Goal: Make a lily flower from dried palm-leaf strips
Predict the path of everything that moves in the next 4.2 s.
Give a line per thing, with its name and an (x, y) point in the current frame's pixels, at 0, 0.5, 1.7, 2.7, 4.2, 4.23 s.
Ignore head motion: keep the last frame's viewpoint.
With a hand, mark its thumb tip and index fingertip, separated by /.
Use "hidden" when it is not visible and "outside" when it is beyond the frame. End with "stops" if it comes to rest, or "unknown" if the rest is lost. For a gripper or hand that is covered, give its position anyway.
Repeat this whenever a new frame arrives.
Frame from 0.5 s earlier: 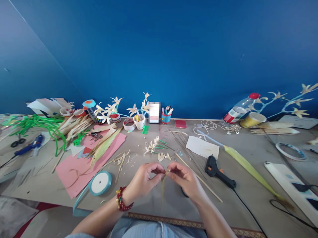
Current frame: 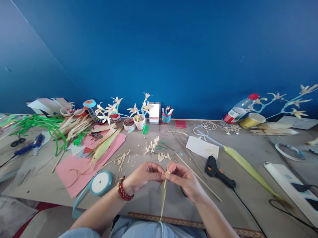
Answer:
knotted palm-leaf strip: (164, 193) (165, 188) (165, 184) (160, 189) (162, 201) (162, 201)
black-handled scissors: (183, 191) hidden (185, 181) (181, 198) (176, 198) (176, 198)
left hand: (167, 176)/(166, 176) (165, 170)/(163, 171) (161, 167)/(160, 170) (159, 169)/(157, 170) (161, 183)/(162, 183) (160, 183)/(161, 183)
right hand: (168, 174)/(171, 176) (166, 172)/(167, 171) (189, 186)/(191, 186) (184, 214)/(188, 206) (188, 212)/(182, 205) (188, 211)/(182, 205)

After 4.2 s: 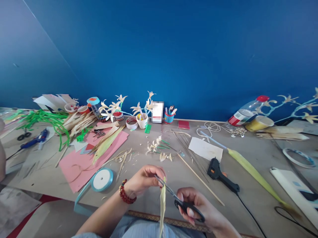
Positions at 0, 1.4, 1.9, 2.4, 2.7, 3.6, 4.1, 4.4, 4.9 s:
knotted palm-leaf strip: (163, 202) (165, 189) (168, 195) (169, 200) (171, 181) (166, 180) (170, 173) (169, 174) (153, 196)
black-handled scissors: (179, 200) (189, 202) stops
left hand: (162, 183)/(163, 183) (164, 178)/(165, 183) (169, 183)/(170, 190) (171, 184)/(169, 189) (171, 183)/(170, 180) (169, 179)/(171, 180) (167, 176)/(170, 179) (167, 176)/(169, 181) (167, 179)/(165, 183)
right hand: (190, 214)/(183, 206) (187, 188)/(187, 186) (173, 182)/(174, 184) (173, 179)/(173, 183) (175, 175)/(174, 179) (174, 172)/(175, 177) (173, 172)/(174, 174) (171, 175)/(170, 176) (172, 178)/(168, 181)

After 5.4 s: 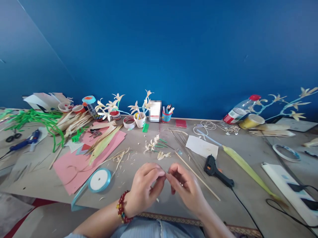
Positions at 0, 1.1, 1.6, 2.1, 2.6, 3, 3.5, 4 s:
knotted palm-leaf strip: (165, 175) (151, 201) (149, 199) (158, 194) (160, 191) (159, 189) (160, 179) (155, 174)
left hand: (163, 177)/(167, 180) (166, 178)/(163, 184) (166, 184)/(165, 184) (167, 176)/(165, 180) (169, 172)/(167, 177) (170, 171)/(168, 176) (163, 162)/(161, 167) (156, 158)/(154, 162)
right hand: (167, 174)/(171, 181) (172, 178)/(173, 183) (172, 182)/(172, 187) (170, 176)/(168, 178) (169, 172)/(167, 174) (169, 170)/(170, 173) (176, 174)/(175, 176) (218, 176)/(218, 169)

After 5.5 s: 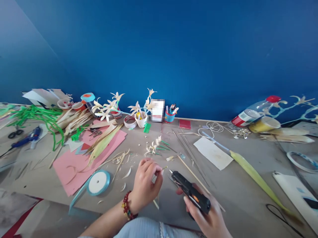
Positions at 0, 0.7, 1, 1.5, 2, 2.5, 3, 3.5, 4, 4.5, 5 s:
knotted palm-leaf strip: (163, 169) (163, 171) (163, 171) (162, 172) (161, 183) (160, 193) (152, 187) (142, 179) (141, 173) (74, 183) (69, 193)
black hot glue gun: (190, 192) (186, 190) (186, 190) (185, 192) (185, 191) (185, 192) (209, 177) (214, 170) (216, 172) stops
left hand: (158, 171)/(162, 176) (158, 172)/(162, 177) (158, 172)/(162, 177) (158, 173)/(162, 177) (159, 172)/(162, 178) (159, 173)/(160, 179) (153, 166)/(152, 171) (142, 160)/(142, 164) (141, 157)/(140, 159) (71, 170)/(73, 172) (63, 176)/(66, 180)
right hand: (187, 196)/(182, 194) (183, 194)/(181, 192) (184, 194)/(182, 194) (183, 195)/(182, 197) (182, 195)/(181, 193) (183, 195)/(182, 192) (212, 184)/(213, 178) (217, 176)/(219, 171) (188, 172)/(185, 170) (170, 177)/(167, 177) (126, 192)/(123, 184)

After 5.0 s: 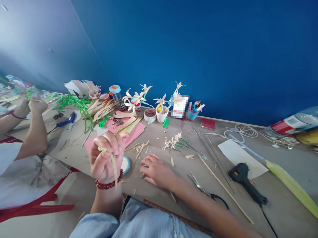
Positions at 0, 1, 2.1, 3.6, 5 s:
knotted palm-leaf strip: (114, 165) (151, 165) (171, 178) (173, 181) (173, 180)
black hot glue gun: (244, 180) (244, 180) (244, 180) (244, 180) (278, 182)
small palm-leaf petal: (190, 157) (190, 157) (190, 157) (198, 159) (195, 167)
curved palm-leaf petal: (145, 166) hidden (192, 151) stops
curved palm-leaf petal: (142, 176) hidden hidden (190, 153) (190, 153)
left hand: (109, 150)/(110, 154) (154, 147)/(153, 150) (176, 161)/(175, 164) (178, 166)/(176, 169) (178, 164)/(175, 167)
right hand: (145, 179)/(142, 172) (193, 147)/(187, 148) (214, 189)/(207, 181) (205, 161)/(204, 166) (277, 186)/(265, 181)

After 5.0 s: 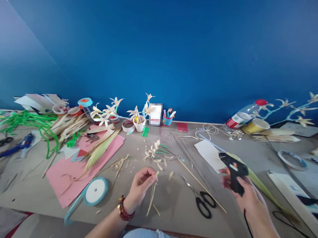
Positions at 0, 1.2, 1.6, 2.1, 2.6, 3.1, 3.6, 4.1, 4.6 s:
knotted palm-leaf strip: (153, 194) (146, 195) (145, 193) (144, 193) (144, 194) (144, 193) (144, 194) (143, 192) (136, 190)
black hot glue gun: (235, 171) (180, 197) (180, 199) (179, 199) (178, 199) (178, 199) (178, 200) (186, 201) (202, 177)
left hand: (156, 175)/(155, 178) (159, 181)/(155, 185) (157, 181)/(155, 185) (157, 181)/(155, 185) (157, 181)/(155, 186) (157, 181)/(155, 186) (157, 181)/(155, 186) (156, 180)/(152, 184) (147, 177)/(145, 181)
right hand: (234, 175)/(227, 172) (175, 201)/(174, 200) (174, 202)/(174, 202) (175, 202)/(175, 204) (175, 202)/(175, 205) (175, 202)/(174, 204) (176, 203)/(174, 207) (176, 201)/(176, 204) (206, 183)/(207, 177)

